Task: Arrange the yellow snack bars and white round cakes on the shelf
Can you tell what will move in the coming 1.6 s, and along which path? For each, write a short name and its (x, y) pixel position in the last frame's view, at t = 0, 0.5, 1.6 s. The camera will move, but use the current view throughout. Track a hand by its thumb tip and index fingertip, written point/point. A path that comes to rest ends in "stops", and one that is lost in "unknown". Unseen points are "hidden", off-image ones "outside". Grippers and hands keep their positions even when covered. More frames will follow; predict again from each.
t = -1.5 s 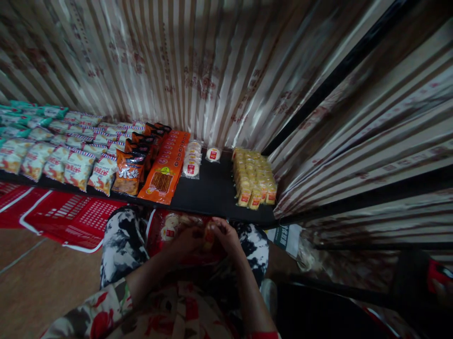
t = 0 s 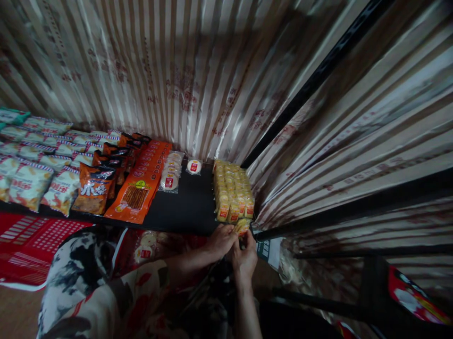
yellow snack bar: (242, 227) (245, 221) (243, 217)
left hand: (234, 233)/(239, 236) (238, 228)/(242, 226) (227, 229)/(232, 226)
right hand: (236, 235)/(245, 228) (241, 227)/(253, 220) (240, 224)/(250, 218)

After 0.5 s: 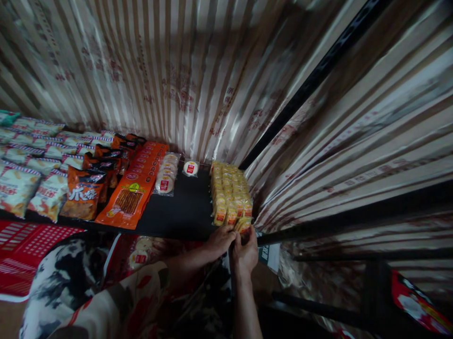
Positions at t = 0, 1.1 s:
left hand: (234, 234)/(239, 231) (223, 234)/(229, 231)

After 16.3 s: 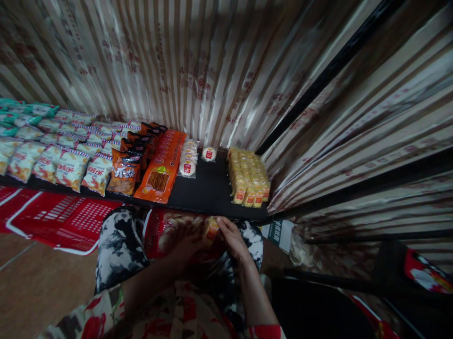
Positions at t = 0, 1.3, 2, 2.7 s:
yellow snack bar: (211, 231) (273, 203) (271, 196) (269, 199)
left hand: (210, 240)/(211, 238) (254, 216)/(258, 210) (248, 214)/(257, 208) (249, 214)/(256, 208)
right hand: (218, 219)/(213, 223) (269, 204)/(285, 200) (268, 195)/(281, 185) (266, 196)/(275, 190)

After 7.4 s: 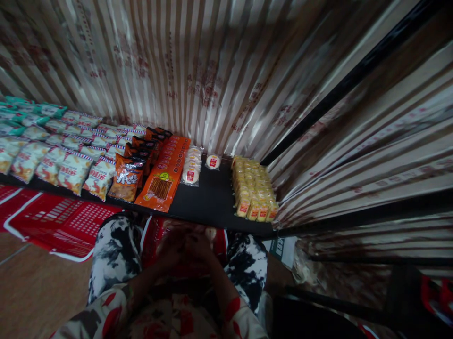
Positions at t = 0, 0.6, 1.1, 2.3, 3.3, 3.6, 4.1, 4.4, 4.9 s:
yellow snack bar: hidden (188, 247) (192, 243) (201, 229) (234, 225) (244, 224) (248, 217) stops
right hand: (188, 239)/(184, 239) (188, 233)/(186, 236) (196, 228)/(191, 232) (206, 235)/(202, 229) (232, 231)/(238, 224) (240, 229)/(247, 224) (246, 222)/(252, 218) (244, 218)/(252, 215) (242, 218)/(253, 213)

